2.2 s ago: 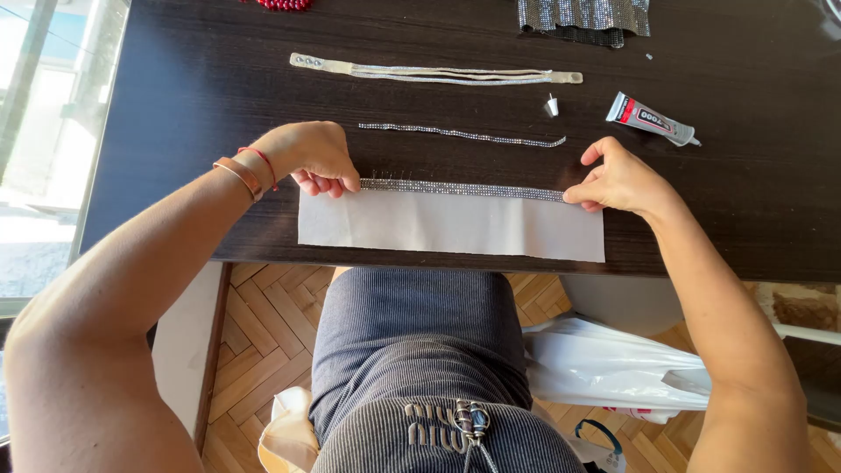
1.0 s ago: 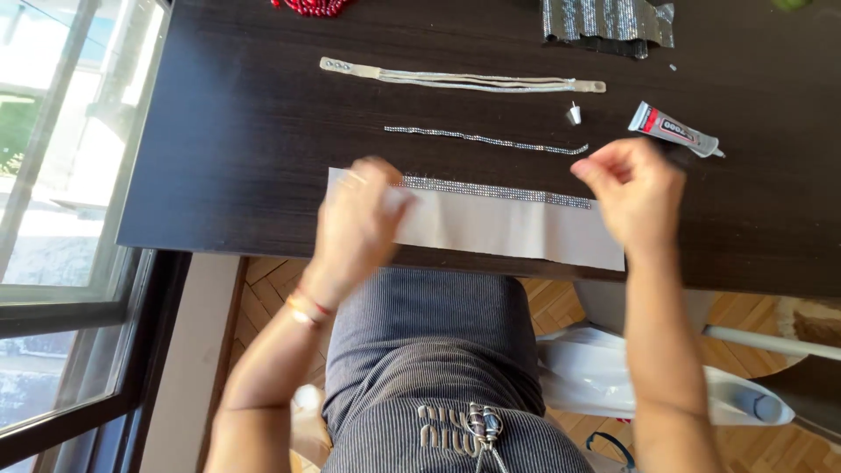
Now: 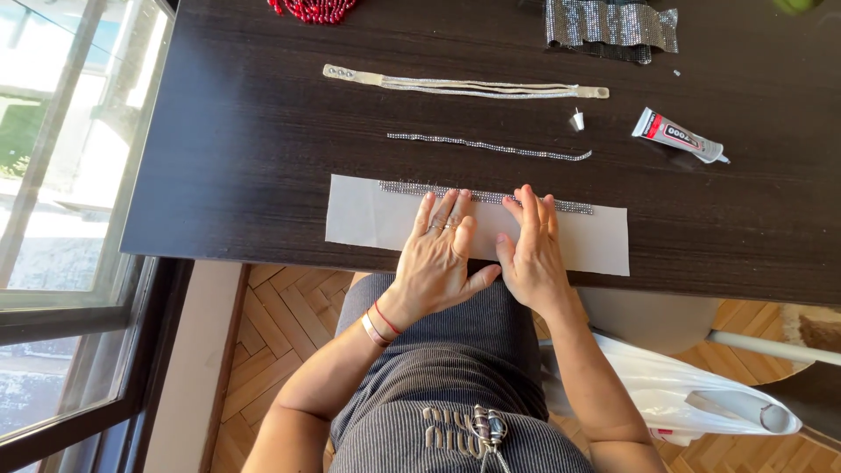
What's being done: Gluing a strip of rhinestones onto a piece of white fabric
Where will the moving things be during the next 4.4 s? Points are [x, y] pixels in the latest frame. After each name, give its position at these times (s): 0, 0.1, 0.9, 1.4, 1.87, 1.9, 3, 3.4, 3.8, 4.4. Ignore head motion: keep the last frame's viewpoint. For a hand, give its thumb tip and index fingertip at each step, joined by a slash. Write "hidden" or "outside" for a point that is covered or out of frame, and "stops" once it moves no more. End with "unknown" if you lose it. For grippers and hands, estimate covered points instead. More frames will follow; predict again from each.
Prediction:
left hand: [502, 271]/[471, 229] [502, 272]/[468, 229] [469, 265]/[424, 221] [469, 269]/[425, 226] [468, 267]/[421, 223] [468, 267]/[421, 222] [470, 271]/[418, 221] [469, 271]/[417, 222] [470, 272]/[420, 220] [509, 301]/[488, 248]
right hand: [500, 235]/[525, 188] [500, 236]/[524, 187] [501, 238]/[528, 190] [505, 245]/[532, 200] [508, 251]/[538, 207] [508, 251]/[537, 206] [512, 246]/[549, 202] [530, 246]/[576, 200] [560, 241]/[601, 198] [523, 273]/[550, 207]

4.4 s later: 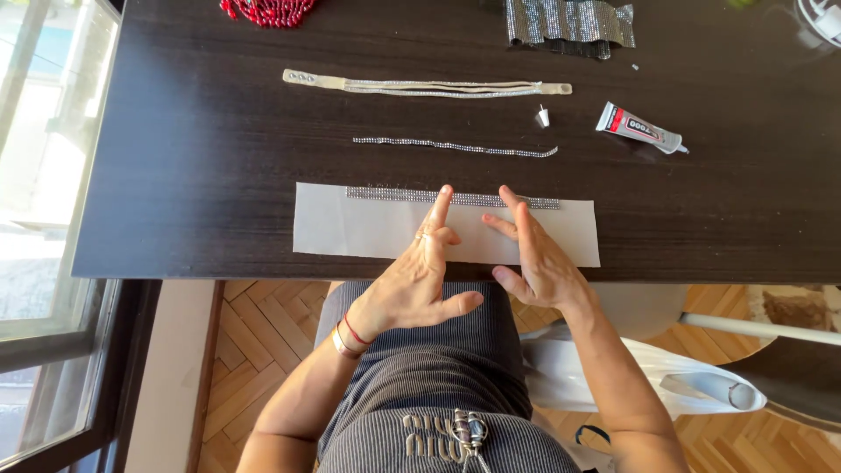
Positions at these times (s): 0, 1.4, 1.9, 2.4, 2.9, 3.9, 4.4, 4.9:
wide rhinestone strip: [455, 198] [450, 198] [450, 199] [449, 199] [437, 197] stops
white fabric piece: [460, 230] [460, 230] [409, 228] [411, 226] [427, 231] [445, 229] stops
left hand: [482, 301]/[459, 249] [486, 291]/[462, 247] [401, 231]/[391, 195] [408, 237]/[388, 203] [407, 237]/[366, 199] [419, 254]/[353, 206] stops
right hand: [496, 271]/[518, 204] [501, 218]/[512, 213] [421, 217]/[414, 190] [415, 227]/[411, 198] [417, 203]/[419, 185] [364, 188]/[399, 133] [439, 137]/[430, 137] [347, 184]/[383, 168]

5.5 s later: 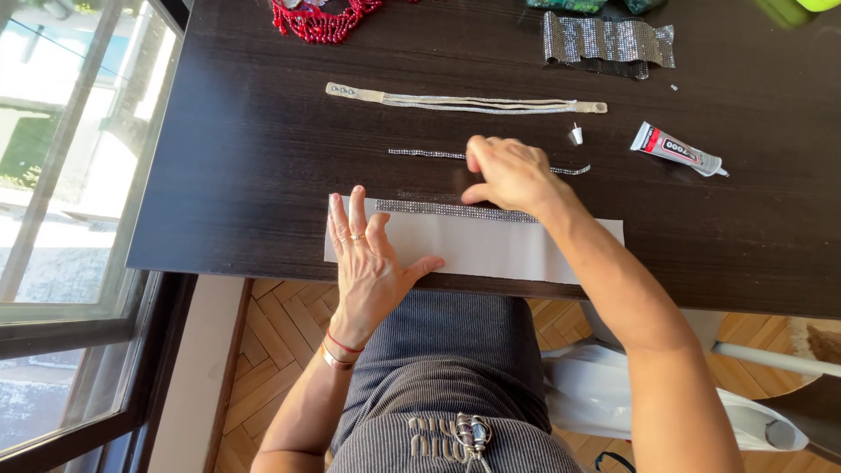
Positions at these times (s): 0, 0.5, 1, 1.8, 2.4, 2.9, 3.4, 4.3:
white fabric piece: [474, 243] [497, 244] stops
left hand: [445, 267]/[386, 216] [445, 248]/[420, 205] [472, 256]/[462, 195] [471, 252]/[466, 205] [456, 250]/[445, 202] [443, 247]/[425, 198] [426, 241]/[403, 195] [485, 269]/[494, 255]
right hand: [465, 202]/[476, 169] [501, 219]/[489, 193] [481, 249]/[490, 197] [492, 244]/[498, 207] [516, 248]/[530, 212] [534, 249]/[548, 216] [553, 253]/[572, 223] [503, 218]/[517, 197]

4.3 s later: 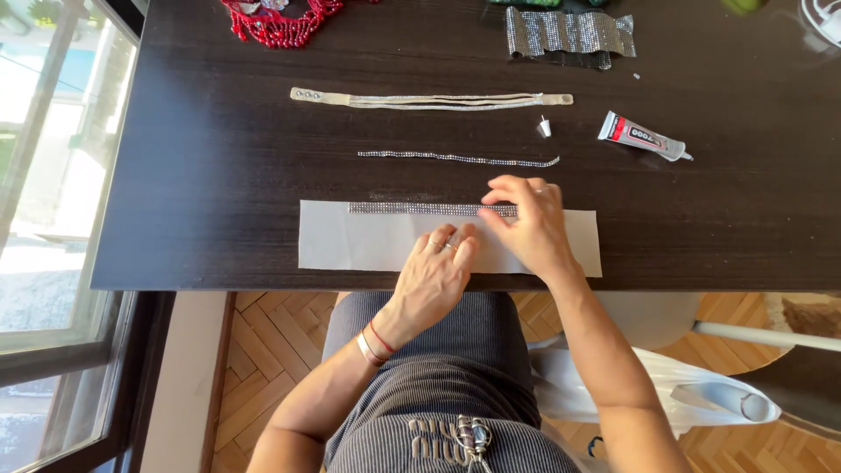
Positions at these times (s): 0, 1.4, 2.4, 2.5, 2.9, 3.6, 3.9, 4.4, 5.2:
left hand: [464, 265]/[472, 250] [461, 256]/[455, 227] [456, 249]/[450, 218] stops
right hand: [478, 213]/[490, 191] [488, 241]/[491, 210] [511, 218]/[519, 206] [510, 216]/[518, 208] [510, 209]/[518, 205] [495, 211]/[503, 183] [514, 203]/[514, 181] [519, 211]/[520, 206] [558, 216]/[559, 206]

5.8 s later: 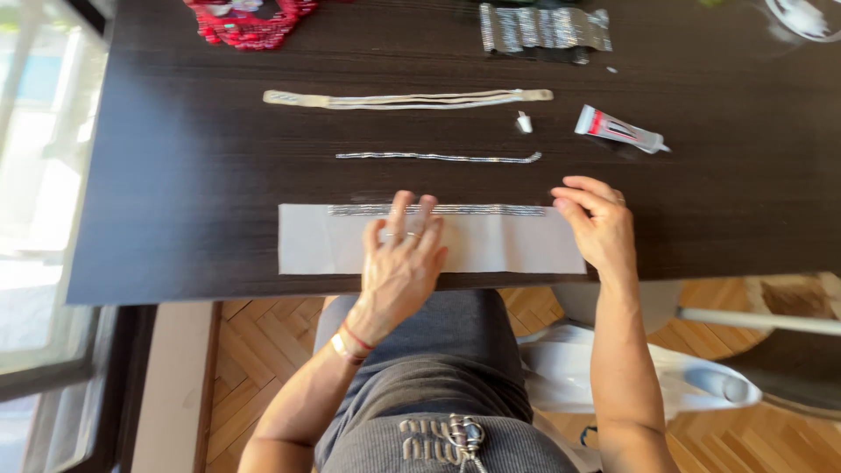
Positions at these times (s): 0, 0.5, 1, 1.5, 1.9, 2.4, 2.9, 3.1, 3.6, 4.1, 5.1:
wide rhinestone strip: [440, 210] [411, 208] [462, 210] [458, 210] [458, 210] [401, 211] [438, 208] stops
left hand: [443, 250]/[438, 221] [342, 217]/[335, 206] [339, 213]/[334, 212] [341, 215]/[337, 204] [336, 213]/[333, 208] [366, 234]/[352, 189] [399, 250]/[380, 196] [401, 249]/[387, 195] [348, 211]/[332, 200] [450, 263]/[441, 205] [431, 256]/[401, 199]
right hand: [558, 205]/[556, 192] [412, 214]/[413, 205] [388, 209]/[378, 189] [371, 209]/[374, 204] [369, 206]/[371, 206] [407, 201]/[398, 163] [408, 251]/[409, 199] [413, 252]/[409, 201] [551, 187]/[556, 173] [442, 273]/[454, 194] [468, 287]/[494, 200]

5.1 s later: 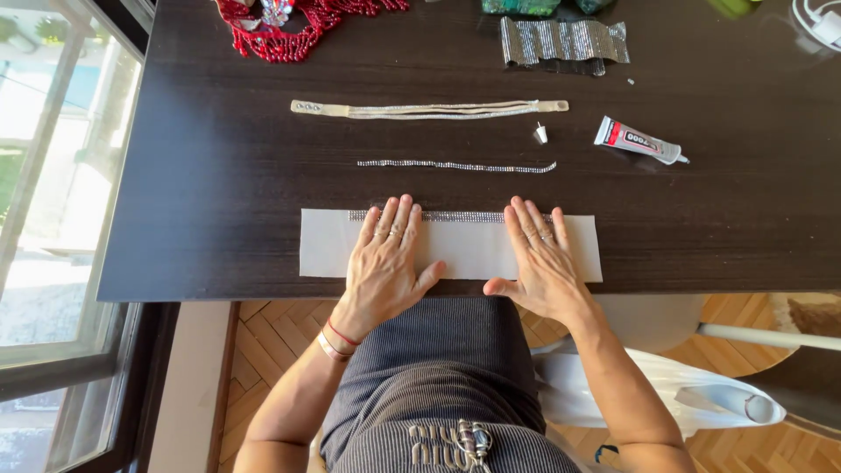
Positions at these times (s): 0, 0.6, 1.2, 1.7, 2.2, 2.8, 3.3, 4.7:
thin rhinestone strip: [457, 166] [457, 166] [454, 163] [466, 178] [462, 232] stops
glue tube: [639, 141] [639, 141] [639, 141] [639, 141] [639, 141] [639, 141] [639, 141] [580, 128]
left hand: [445, 264]/[415, 207] [386, 197]/[359, 152] [363, 167]/[355, 159] [357, 176]/[361, 172] [364, 236]/[359, 241] [349, 237]/[348, 236] [394, 316]/[397, 290] [487, 194]/[481, 161]
right hand: [481, 295]/[508, 209] [558, 185]/[574, 167] [546, 162]/[552, 163] [574, 187]/[575, 179] [567, 239]/[561, 238] [567, 236]/[572, 238] [640, 186]/[636, 169] [553, 150]/[568, 125]

